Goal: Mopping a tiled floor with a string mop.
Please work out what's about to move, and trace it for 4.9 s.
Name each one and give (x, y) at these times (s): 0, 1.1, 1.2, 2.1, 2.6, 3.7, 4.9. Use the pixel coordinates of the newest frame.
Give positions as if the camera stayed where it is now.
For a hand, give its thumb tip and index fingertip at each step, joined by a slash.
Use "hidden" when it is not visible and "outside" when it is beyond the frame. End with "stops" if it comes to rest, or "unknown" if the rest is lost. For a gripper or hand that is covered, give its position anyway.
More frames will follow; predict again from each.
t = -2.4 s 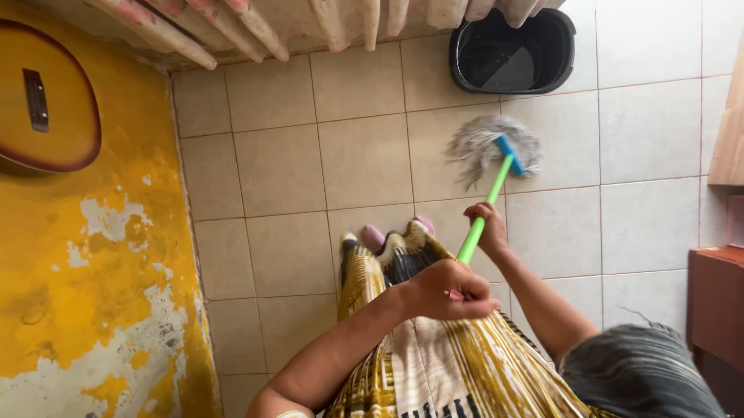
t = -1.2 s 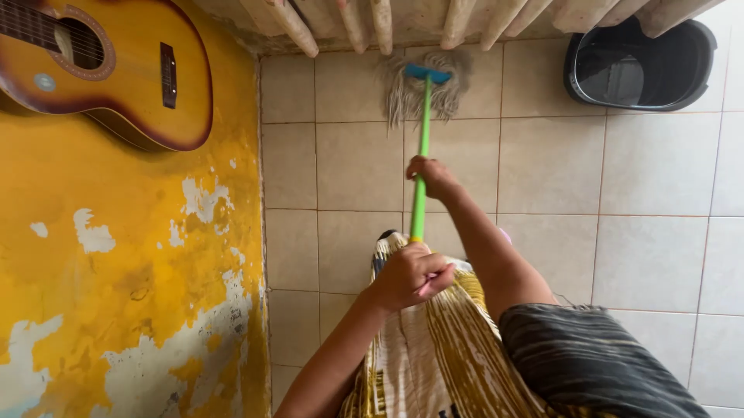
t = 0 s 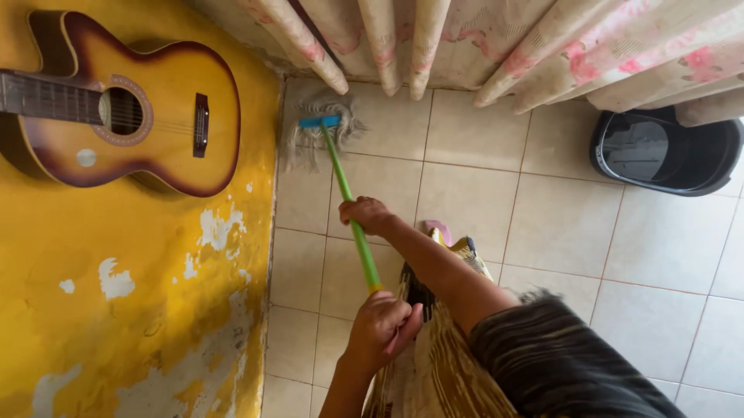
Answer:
string mop with green handle: (343, 180) (336, 195) (314, 200) (535, 221) (378, 217) (460, 226) (393, 205)
left hand: (419, 309)/(398, 327) (386, 320)/(371, 349) (382, 306)/(373, 333) (490, 326)/(475, 336) (454, 345)/(439, 356) (415, 350)/(403, 361) (454, 336)/(453, 339)
right hand: (354, 227)/(346, 225) (348, 228)/(341, 225) (334, 229)/(323, 227) (488, 240)/(485, 235) (372, 255)/(366, 251) (414, 263)/(410, 256) (383, 242)/(380, 238)

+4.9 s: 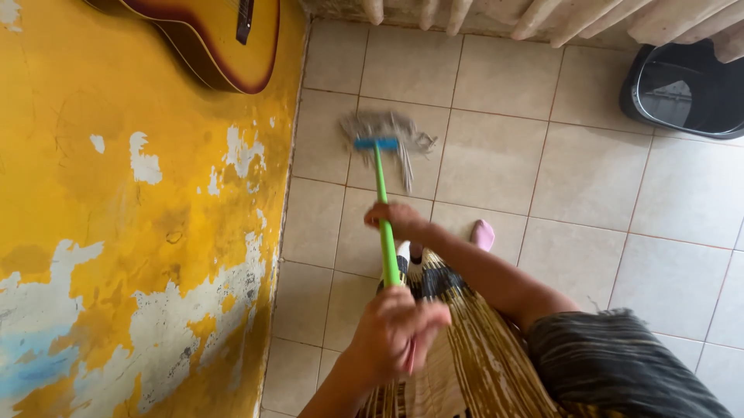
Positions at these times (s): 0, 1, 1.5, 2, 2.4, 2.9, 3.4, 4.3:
string mop with green handle: (381, 186) (371, 152) (433, 204) (478, 136) (468, 205) (500, 167) (456, 232) (514, 271)
left hand: (443, 316)/(442, 319) (447, 254)/(447, 254) (454, 324)/(451, 318) (467, 266)/(467, 262) (484, 356)/(486, 351) (477, 304)/(475, 302) (447, 397)/(441, 387) (486, 395)/(487, 386)
right hand: (371, 225)/(368, 221) (366, 193)/(362, 190) (402, 237)/(401, 231) (444, 169)/(442, 164) (431, 233)/(430, 227) (457, 193)/(458, 189) (416, 257)/(412, 250) (475, 267)/(474, 265)

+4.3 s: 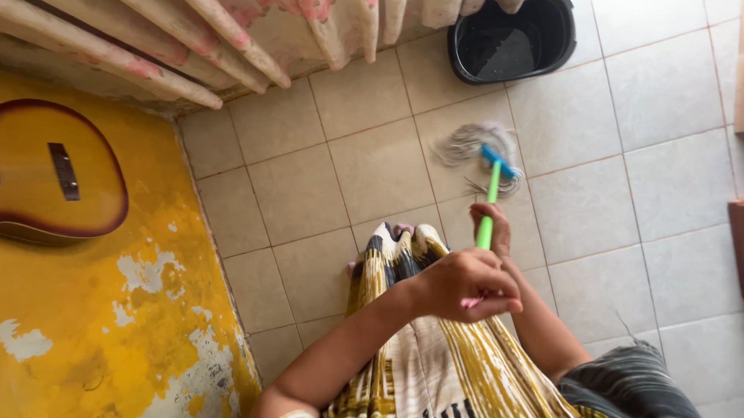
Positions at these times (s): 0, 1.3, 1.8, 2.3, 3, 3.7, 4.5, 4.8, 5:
string mop with green handle: (493, 190) (492, 159) (443, 188) (307, 303) (467, 225) (287, 332) (446, 250) (337, 295) (288, 323)
left hand: (516, 309)/(512, 301) (548, 285)/(546, 280) (445, 320)/(443, 319) (397, 394)/(397, 393) (480, 370)/(480, 365) outside (408, 385)/(408, 381) outside outside
right hand: (474, 208)/(472, 207) (472, 198)/(467, 195) (428, 236)/(421, 230) (340, 333)/(332, 333) (459, 254)/(453, 250) (329, 352)/(321, 352) (433, 277)/(426, 274) (345, 337)/(335, 333) (313, 353)/(306, 352)

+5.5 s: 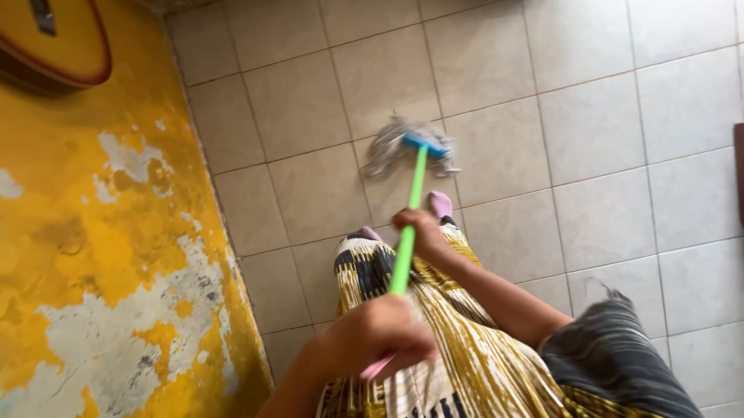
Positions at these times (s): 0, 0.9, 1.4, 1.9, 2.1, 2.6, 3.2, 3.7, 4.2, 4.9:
string mop with green handle: (416, 189) (353, 150) (490, 65) (477, 78) (418, 123) (506, 105) (467, 158) (344, 235) (517, 182) (369, 216)
left hand: (416, 361)/(411, 359) (453, 241)/(451, 238) (535, 182)/(531, 183) (536, 177)/(536, 176) (531, 191)/(527, 188) (588, 225)/(589, 224) (443, 273)/(444, 267) (443, 344)/(440, 339) (540, 297)/(543, 293) (454, 338)/(452, 330)
right hand: (397, 223)/(394, 224) (350, 208)/(344, 205) (463, 119)/(461, 117) (438, 149)/(432, 142) (392, 190)/(389, 185) (467, 161)/(463, 156) (430, 214)/(421, 207) (350, 279)/(348, 275) (481, 213)/(478, 212) (362, 267)/(359, 264)

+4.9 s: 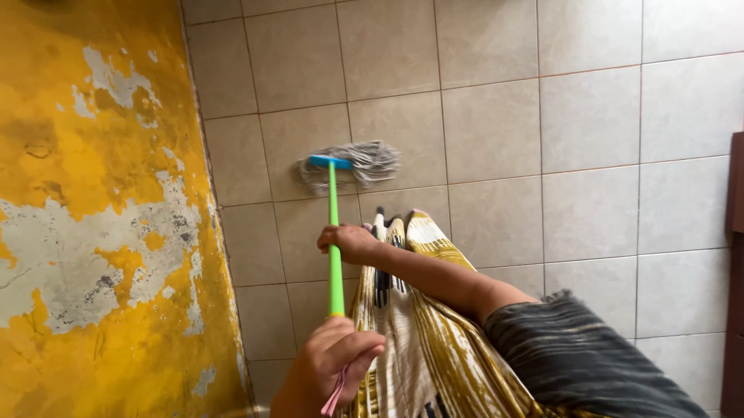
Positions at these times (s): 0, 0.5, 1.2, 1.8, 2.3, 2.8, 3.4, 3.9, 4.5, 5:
string mop with green handle: (334, 204) (440, 162) (460, 196) (500, 148) (465, 173) (444, 156) (383, 160) (361, 206) (294, 167) (487, 138)
left hand: (379, 350)/(378, 342) (439, 311)/(429, 318) (459, 319)/(460, 310) (476, 248)/(478, 248) (565, 317)/(557, 307) (555, 285)/(551, 281) (488, 274)/(486, 266) (460, 310)/(460, 298) (421, 234)/(418, 228) (544, 265)/(538, 267)
right hand: (326, 253)/(323, 249) (421, 196)/(416, 193) (433, 228)/(431, 219) (460, 179)/(456, 180) (442, 221)/(436, 218) (432, 207)/(428, 206) (391, 204)/(384, 201) (383, 250)/(377, 249) (336, 208)/(330, 199) (474, 179)/(479, 175)

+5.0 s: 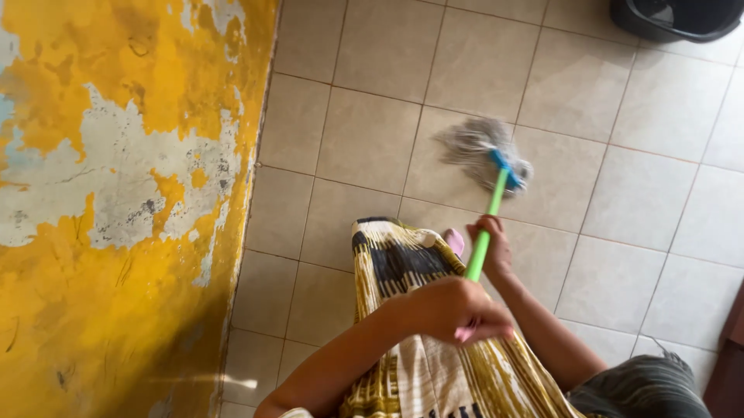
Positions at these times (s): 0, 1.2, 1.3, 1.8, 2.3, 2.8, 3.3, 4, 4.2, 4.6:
string mop with green handle: (496, 197) (341, 205) (386, 215) (500, 234) (335, 180) (463, 214) (505, 192) (480, 171) (481, 169) (427, 222)
left hand: (506, 336)/(500, 335) (344, 399)/(357, 391) (354, 413)/(358, 405) (415, 307)/(417, 302) (365, 342)/(362, 338) (431, 380)/(432, 378) (466, 294)/(464, 292) (468, 298)/(459, 292) (452, 294)/(442, 293) (443, 388)/(437, 377)
right hand: (467, 228)/(472, 226) (325, 253)/(334, 243) (357, 258)/(368, 250) (441, 249)/(442, 246) (314, 224)/(322, 220) (419, 239)/(425, 235) (446, 209)/(453, 214) (428, 195)/(437, 198) (422, 200)/(432, 200) (385, 251)/(392, 250)

